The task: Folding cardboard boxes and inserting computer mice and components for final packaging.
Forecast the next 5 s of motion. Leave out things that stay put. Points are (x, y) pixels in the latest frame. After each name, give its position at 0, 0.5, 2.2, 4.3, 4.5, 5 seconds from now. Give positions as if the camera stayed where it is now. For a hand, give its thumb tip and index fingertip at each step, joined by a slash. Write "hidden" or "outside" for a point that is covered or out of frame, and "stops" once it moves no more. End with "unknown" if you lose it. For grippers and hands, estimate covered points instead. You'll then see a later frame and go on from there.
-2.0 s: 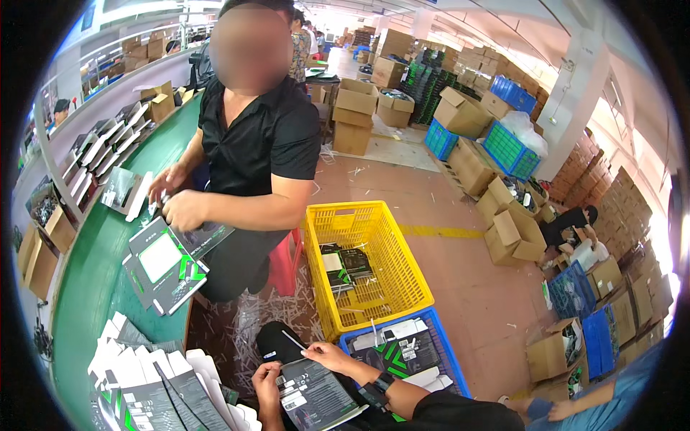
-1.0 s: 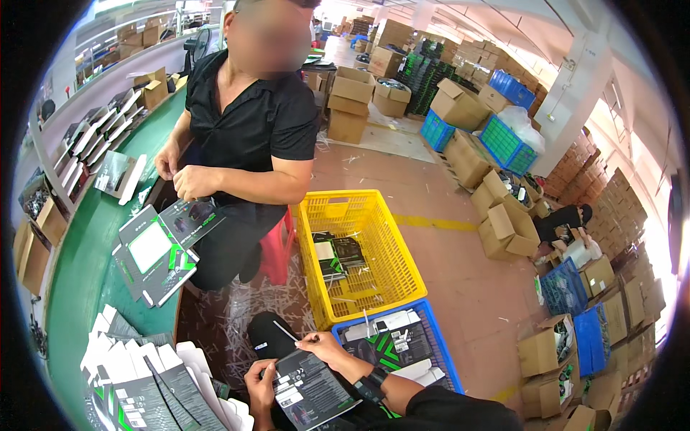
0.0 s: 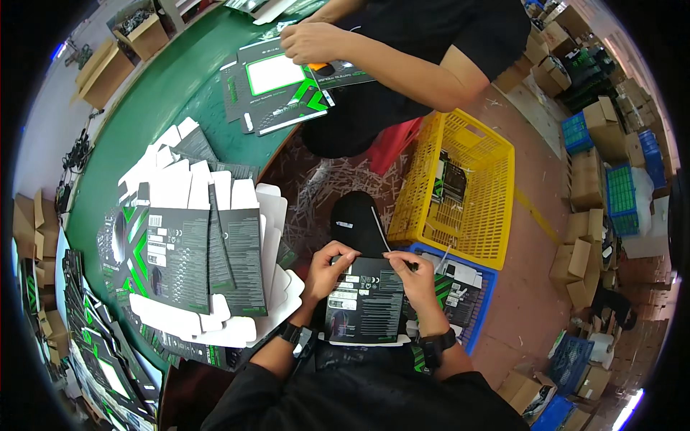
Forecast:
black and green mouse box: (364, 302) (382, 312) (147, 61) stops
black and green mouse box: (162, 256) (162, 256) (178, 241) (116, 245) (191, 270) (187, 282)
small dark blade tool: (412, 266) (456, 272) (365, 252) (394, 170) (357, 132) (306, 114)
left hand: (352, 254)/(356, 256) (377, 308)/(356, 262) (160, 219)/(137, 188) (152, 193)/(165, 196) (226, 247)/(228, 251) (253, 245)/(255, 249)
right hand: (389, 260)/(386, 257) (440, 255)/(435, 261) (354, 257)/(353, 254) (363, 153)/(375, 149) (297, 111)/(314, 105) (258, 97)/(286, 87)

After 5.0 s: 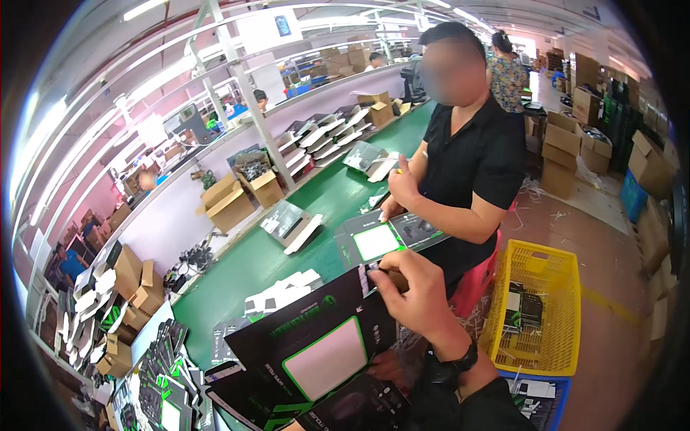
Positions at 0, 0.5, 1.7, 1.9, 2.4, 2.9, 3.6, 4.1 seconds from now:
black and green mouse box: (315, 361) (314, 361) (303, 363) (328, 345) (304, 347) (328, 352) (374, 334) (350, 363)
small dark blade tool: (396, 280) hidden (389, 298) (390, 300) (395, 307) (399, 315) (384, 359) hidden
left hand: (359, 353)/(360, 357) (360, 359)/(362, 362) (357, 372)/(363, 371) (336, 415)/(343, 408) (302, 393)/(302, 389) (290, 326)/(285, 321) (379, 414)/(381, 345) (333, 389)/(337, 364)
right hand: (374, 272)/(386, 268) (360, 314)/(376, 308) (369, 301)/(382, 293) (377, 312)/(395, 300) (396, 307)/(407, 299) (374, 319)/(386, 300) (355, 377)/(383, 348) (399, 363)/(389, 338)

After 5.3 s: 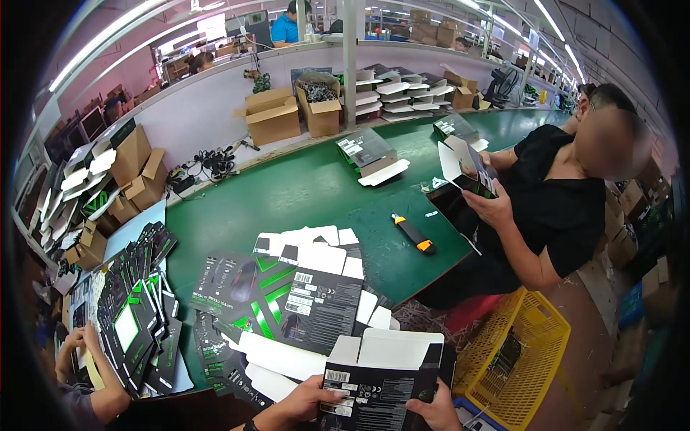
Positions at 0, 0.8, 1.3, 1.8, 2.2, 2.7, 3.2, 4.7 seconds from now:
black and green mouse box: (383, 386) (367, 379) (364, 391) (365, 430) outside (364, 430) (362, 429) (389, 429)
small dark blade tool: hidden hidden (413, 384) (439, 393) (434, 395) (435, 391) (433, 393) (442, 403)
left hand: (341, 394)/(352, 384) (342, 379)/(332, 346) (323, 373)/(337, 365) (336, 390)/(338, 382) (338, 393)/(341, 365) (331, 397)/(351, 390) (331, 394)/(345, 378) (337, 400)/(352, 397)
right hand: (404, 400)/(407, 378) (404, 387)/(415, 349) (395, 382)/(397, 384) (418, 387)/(430, 372) (403, 396)/(398, 386) (404, 390)/(397, 384) (401, 388)/(397, 386) (415, 404)/(403, 396)

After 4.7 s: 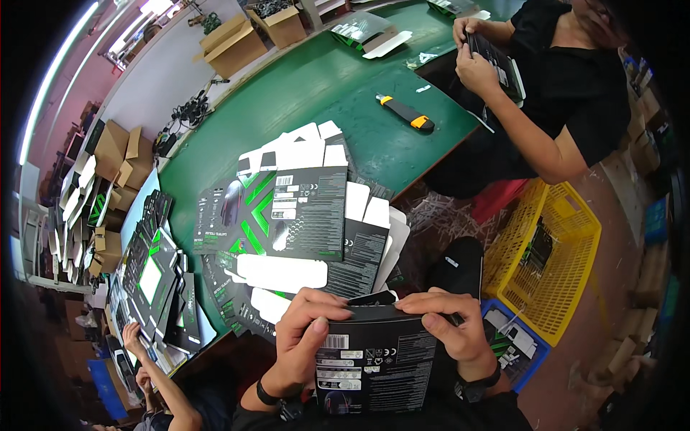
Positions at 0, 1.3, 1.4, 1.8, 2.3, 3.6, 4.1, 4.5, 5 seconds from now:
black and green mouse box: (374, 361) (309, 184) (308, 126) (328, 74) stops
small dark blade tool: (455, 318) (536, 282) (530, 290) (494, 308) (451, 312) hidden hidden hidden hidden
left hand: (324, 322)/(345, 315) (250, 157)/(266, 154) (211, 127)/(228, 122) unknown
right hand: (421, 319)/(407, 308) (522, 265)/(514, 256) (512, 272)/(504, 269) (472, 287)/(469, 287) (439, 297)/(437, 293) (428, 300)/(425, 295) (429, 302)/(428, 297) (430, 301)/(428, 295) (433, 301)/(434, 297)

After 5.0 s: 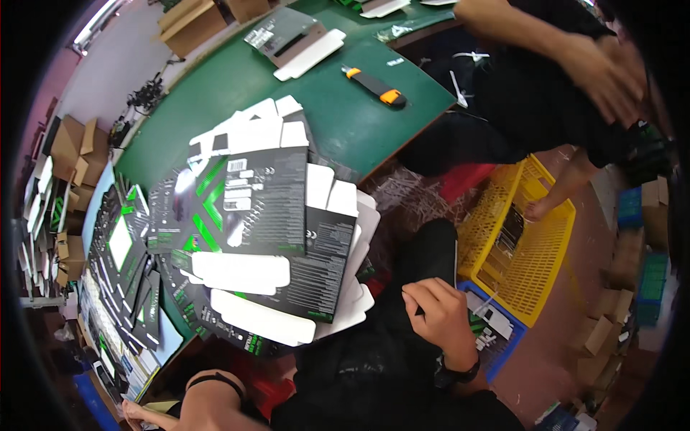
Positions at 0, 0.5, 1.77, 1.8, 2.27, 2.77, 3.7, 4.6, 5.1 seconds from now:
black and green mouse box: (232, 207) (241, 201) (490, 320) (487, 322) (509, 296) (505, 315) (453, 363) (433, 360) (453, 249)
small dark blade tool: hidden hidden hidden hidden hidden hidden (551, 344) (522, 336) (556, 308)
left hand: outside (223, 194)/(207, 154) (467, 273)/(491, 262) (468, 273)/(491, 261) (480, 252)/(505, 235) (477, 261)/(499, 242) (506, 328)/(533, 305) (493, 327)/(519, 305) (445, 141)/(457, 138)
right hand: (413, 294)/(414, 290) (415, 294)/(420, 298) (508, 334)/(524, 336) (510, 330)/(524, 334) (501, 307)/(522, 302) (485, 332)/(493, 321) (540, 324)/(561, 329) (511, 322)/(532, 325) (583, 363)/(583, 362)

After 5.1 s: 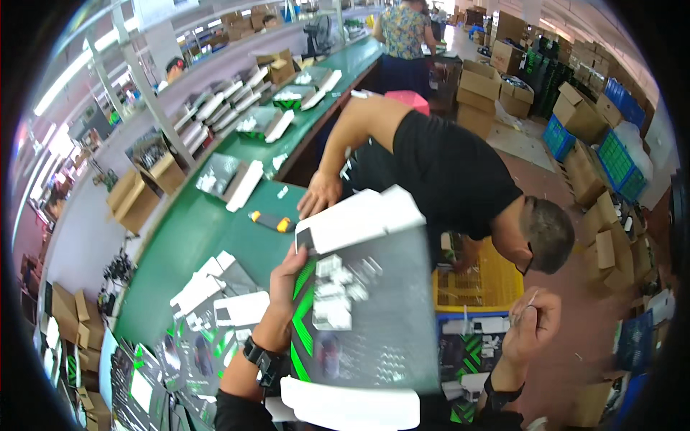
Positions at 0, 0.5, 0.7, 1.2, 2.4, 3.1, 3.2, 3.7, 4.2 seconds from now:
black and green mouse box: (358, 307) (276, 321) (269, 328) (278, 332) (257, 332) (257, 330) (255, 328) (229, 326) (312, 311)
small dark blade tool: (421, 299) (404, 257) (362, 227) (355, 249) (365, 264) (360, 268) (353, 271) (386, 266) (408, 263)
left hand: (310, 248)/(321, 238) (336, 310)/(355, 314) (333, 319)/(351, 324) (339, 325)/(360, 327) (323, 330)/(333, 331) (319, 328)/(331, 330) (321, 331)/(330, 332) (276, 311)/(293, 311) (271, 293)/(263, 286)
right hand: (519, 305)/(524, 303) (371, 239)/(383, 239) (337, 214)/(348, 212) (326, 249)/(345, 238) (344, 257)/(353, 252) (337, 276)/(355, 261) (334, 279)/(350, 266) (339, 283)/(351, 272) (398, 272)/(410, 261)

